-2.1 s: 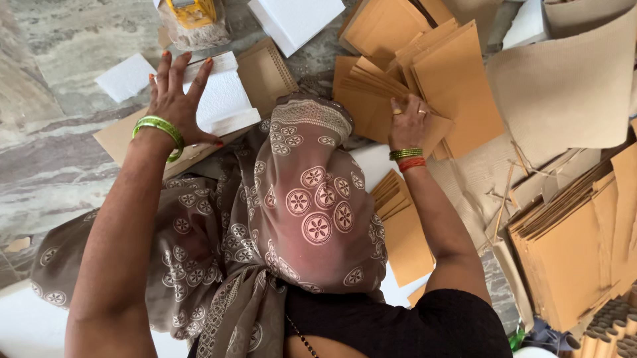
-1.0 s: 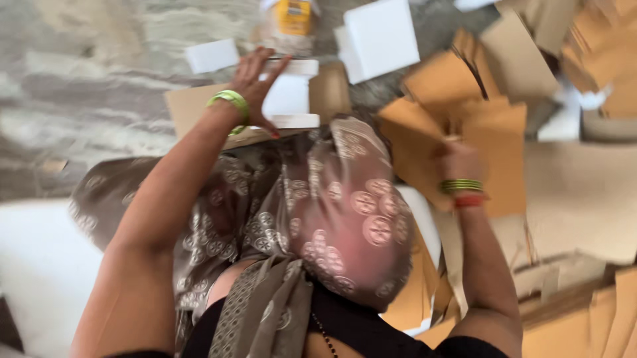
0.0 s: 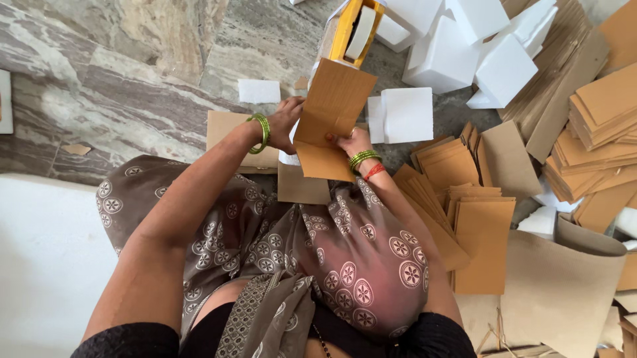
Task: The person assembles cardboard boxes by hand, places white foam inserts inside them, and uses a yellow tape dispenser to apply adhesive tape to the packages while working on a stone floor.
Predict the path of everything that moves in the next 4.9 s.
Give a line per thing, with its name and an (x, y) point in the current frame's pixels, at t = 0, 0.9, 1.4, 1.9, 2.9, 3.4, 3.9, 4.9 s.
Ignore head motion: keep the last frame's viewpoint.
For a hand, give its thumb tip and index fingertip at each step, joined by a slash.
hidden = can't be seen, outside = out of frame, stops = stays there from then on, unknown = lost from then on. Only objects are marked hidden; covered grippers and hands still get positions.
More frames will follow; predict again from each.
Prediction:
white U-shaped foam insert: (290, 154) (312, 157) (316, 158) (315, 168) (313, 174) (315, 175) (316, 167) (314, 163)
orange-brown cardboard sheet: (329, 121) (314, 144) (319, 143) (318, 154) (319, 163) (321, 164) (319, 153) (318, 151)
left hand: (294, 153)/(309, 102) (325, 121)/(325, 108) (324, 128)/(325, 110) (322, 137)/(325, 120) (318, 149)/(323, 132) (315, 150)/(324, 135) (315, 136)/(324, 120) (312, 132)/(324, 119)
right hand: (330, 135)/(331, 133) (317, 138)/(326, 131) (316, 137)/(326, 128) (323, 170)/(326, 156) (334, 130)/(329, 127) (333, 132)/(331, 130) (336, 133)/(337, 118) (334, 153)/(331, 151)

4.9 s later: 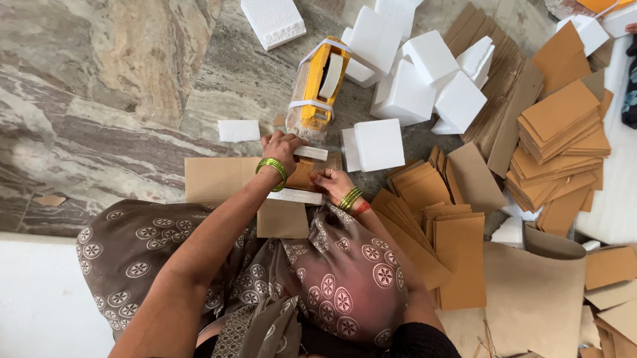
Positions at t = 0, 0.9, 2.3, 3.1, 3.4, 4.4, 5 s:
white U-shaped foam insert: (299, 187) (298, 190) (312, 182) (309, 184) (310, 190) (308, 193) (312, 200)
orange-brown cardboard sheet: (302, 175) (302, 176) (311, 182) (301, 183) (303, 190) (309, 190) (310, 199)
tan corrugated cardboard strip: (283, 219) (283, 219) (291, 223) (294, 223) (291, 233) (294, 229) (292, 235)
left hand: (295, 157)/(305, 145) (292, 159)/(307, 146) (306, 166)/(306, 147) (303, 171)/(309, 150) (306, 171)/(306, 155) (302, 172)/(304, 153) (295, 180)/(288, 157)
right hand: (316, 176)/(313, 175) (330, 148)/(330, 145) (318, 107)/(320, 112) (307, 172)/(307, 167) (314, 187)/(315, 187) (304, 153)/(308, 153) (313, 186)/(324, 176)

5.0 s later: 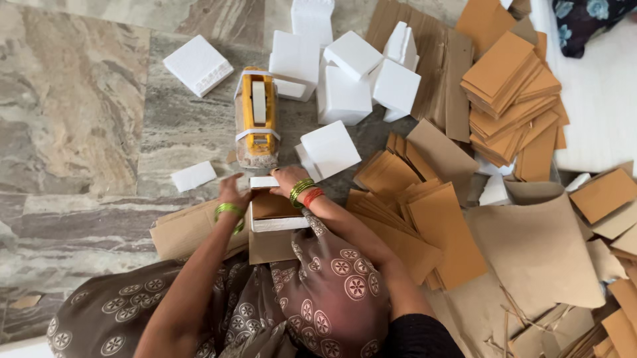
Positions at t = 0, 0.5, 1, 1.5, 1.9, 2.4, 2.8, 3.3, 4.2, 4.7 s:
white U-shaped foam insert: (276, 206) (268, 187) (257, 189) (249, 188) (248, 188) (255, 191) (252, 190) (251, 193) (258, 193) (262, 194)
orange-brown cardboard sheet: (274, 205) (269, 183) (248, 189) (246, 184) (245, 185) (252, 186) (249, 186) (249, 188) (256, 194) (259, 195)
tan corrugated cardboard strip: (273, 245) (265, 214) (278, 200) (249, 215) (247, 217) (254, 218) (251, 216) (252, 216) (254, 223) (260, 225)
left hand: (255, 192)/(240, 173) (253, 192)/(253, 193) (227, 184)/(213, 163) (235, 168)/(247, 151) (239, 166)/(249, 150) (240, 170)/(253, 155) (238, 166)/(247, 153) (234, 171)/(249, 157) (249, 177)/(243, 160) (254, 180)/(250, 161)
right hand: (271, 192)/(279, 179) (271, 172)/(284, 160) (277, 182)/(298, 182) (262, 112)/(262, 115) (271, 159)/(271, 155) (273, 181)/(273, 172) (260, 165)/(276, 158) (253, 131)/(253, 136) (265, 120)/(270, 124) (256, 130)/(256, 130)

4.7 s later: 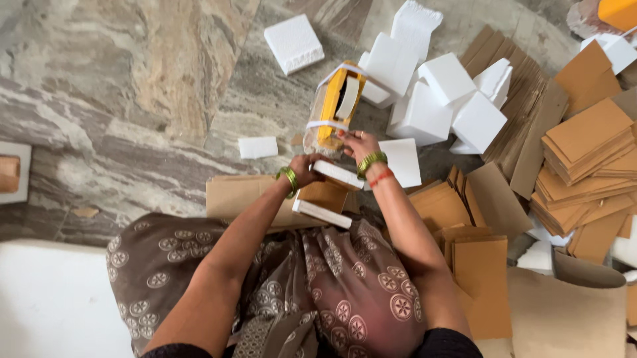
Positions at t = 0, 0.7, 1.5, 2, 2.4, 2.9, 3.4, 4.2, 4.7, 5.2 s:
white U-shaped foam insert: (328, 195) (327, 189) (327, 189) (327, 190) (331, 189) (336, 176) (333, 174) (338, 172) stops
orange-brown cardboard sheet: (325, 195) (318, 190) (327, 188) (326, 189) (330, 189) (337, 182) (333, 180) (334, 179) stops
tan corrugated cardboard strip: (317, 223) (313, 215) (320, 216) (322, 216) (326, 216) (307, 197) (301, 191) (305, 194) stops
left hand: (325, 180)/(328, 162) (328, 182)/(328, 162) (323, 176)/(322, 159) (321, 175)/(322, 155) (320, 170)/(319, 152) (320, 165)/(323, 155) (322, 160)/(328, 148) (327, 160)/(333, 150) stops
right hand: (344, 135)/(342, 136) (325, 181)/(325, 178) (331, 137)/(331, 141) (322, 152)/(328, 151) (336, 179)/(345, 167) (374, 188)/(370, 172) (345, 114)/(344, 117) (340, 185)/(335, 180) (334, 177)/(337, 172) (329, 178)/(331, 173)

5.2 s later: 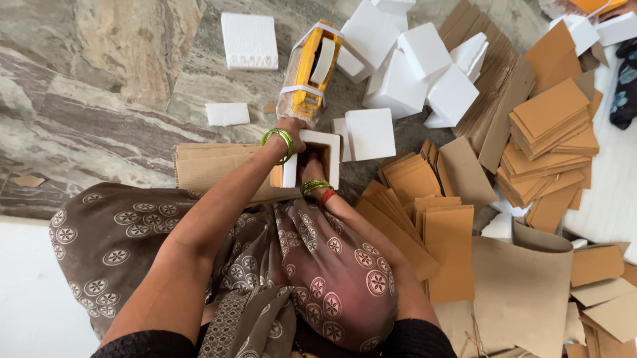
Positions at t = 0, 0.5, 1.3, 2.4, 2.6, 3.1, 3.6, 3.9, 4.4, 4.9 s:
white U-shaped foam insert: (366, 134) (366, 134) (366, 134) (391, 145) (389, 143) (313, 159) (296, 161) (293, 162) (286, 168) (287, 163)
tan corrugated cardboard strip: hidden hidden hidden (270, 177) (270, 177) (254, 168) (246, 166) (247, 166) (248, 171) (247, 163)
left hand: (301, 144)/(308, 132) (302, 142)/(309, 129) (298, 148)/(302, 134) (109, 146)/(71, 131) (102, 150)/(58, 133) (206, 176)/(180, 157) (218, 163)/(204, 137) (224, 163)/(203, 133) (234, 161)/(230, 139) (276, 163)/(253, 133)
right hand: (303, 158)/(305, 154) (326, 114)/(326, 113) (315, 115)/(312, 116) (380, 149)/(401, 121) (403, 137)/(411, 131) (326, 162)/(342, 142) (315, 169)/(330, 148) (312, 169)/(327, 147) (306, 175)/(319, 153) (293, 178)/(310, 160)

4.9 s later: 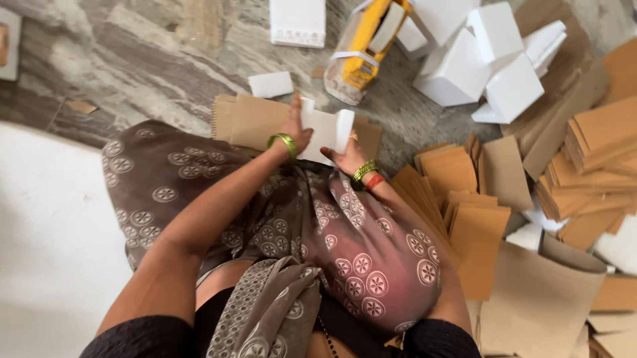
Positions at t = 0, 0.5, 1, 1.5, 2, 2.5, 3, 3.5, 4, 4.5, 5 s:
white U-shaped foam insert: (324, 132) (320, 131) (317, 131) (316, 131) (316, 132) (317, 136) (318, 132) (327, 123) (323, 122) (341, 116) (362, 125)
tan corrugated cardboard strip: (284, 125) (298, 130) (298, 130) (297, 131) (297, 134) (294, 136) (299, 134) (279, 122) stops
left hand: (313, 130)/(295, 95) (306, 127)/(292, 88) (302, 127)/(288, 89) (301, 128)/(288, 89) (301, 128)/(288, 89) (302, 131)/(289, 92) (302, 126)/(290, 89) (316, 105)/(317, 69) (336, 115)/(333, 91) (317, 152)/(350, 86) (331, 152)/(368, 89)
right hand: (328, 148)/(349, 132) (373, 151)/(381, 149) (371, 150)/(377, 146) (372, 152)/(378, 148) (372, 156)/(385, 139) (378, 140)/(385, 134) (371, 147)/(372, 144) (354, 137)/(353, 127) (331, 153)/(335, 138) (329, 148)/(343, 135) (443, 237)/(447, 230)

